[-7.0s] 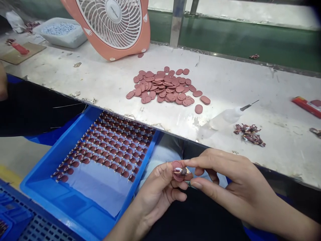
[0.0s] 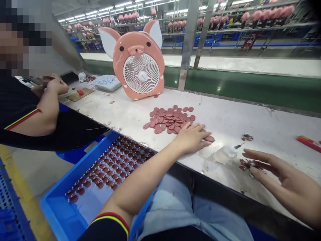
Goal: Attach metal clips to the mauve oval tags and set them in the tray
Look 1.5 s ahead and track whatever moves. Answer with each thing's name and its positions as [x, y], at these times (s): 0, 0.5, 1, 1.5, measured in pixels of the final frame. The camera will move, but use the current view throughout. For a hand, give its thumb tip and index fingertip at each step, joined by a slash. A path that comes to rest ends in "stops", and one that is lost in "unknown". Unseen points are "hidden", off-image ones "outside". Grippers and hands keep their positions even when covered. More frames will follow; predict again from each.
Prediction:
clear glue bottle with needle tip: [224, 154] [224, 154] [228, 168] [235, 192]
small bunch of mauve oval tags: [201, 136] [186, 142] [189, 142] [182, 140]
left hand: [212, 142]/[211, 134] [182, 147]/[181, 141] [188, 139]/[186, 137] [213, 205]/[209, 192]
right hand: [250, 167]/[245, 155] [225, 166]/[231, 156] unknown

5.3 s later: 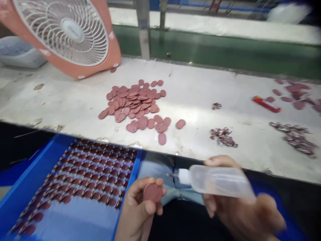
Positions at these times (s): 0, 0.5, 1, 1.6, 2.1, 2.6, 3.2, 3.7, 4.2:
mauve oval tag: [152, 193] [156, 188] [159, 183] [171, 192] [180, 198] [180, 195] [177, 196] [178, 218] [175, 214]
small metal clip: hidden hidden hidden [205, 182] [193, 192] [189, 199] [185, 205] outside outside

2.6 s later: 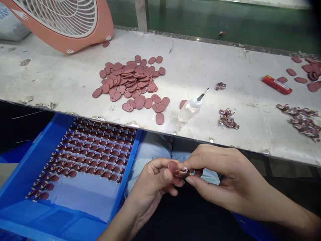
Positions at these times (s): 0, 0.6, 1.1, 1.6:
mauve oval tag: [174, 169] [172, 169] [171, 187] [168, 183]
small metal clip: [183, 172] [179, 177] [184, 210] [182, 205]
left hand: [172, 170]/[179, 171] [169, 172]/[174, 176] [174, 205]/[174, 182] [174, 198]/[171, 177]
right hand: [191, 175]/[181, 176] [190, 179]/[181, 186] [189, 198]/[179, 205] [187, 191]/[174, 196]

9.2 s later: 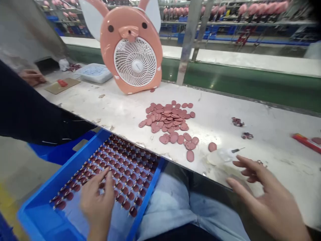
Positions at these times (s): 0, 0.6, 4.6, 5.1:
clear glue bottle with needle tip: [222, 157] [238, 186] [293, 190] [244, 141]
mauve oval tag: hidden [202, 182] [186, 196] [191, 195]
left hand: [109, 175]/[106, 171] [196, 180]/[199, 179] [188, 196]/[186, 186] unknown

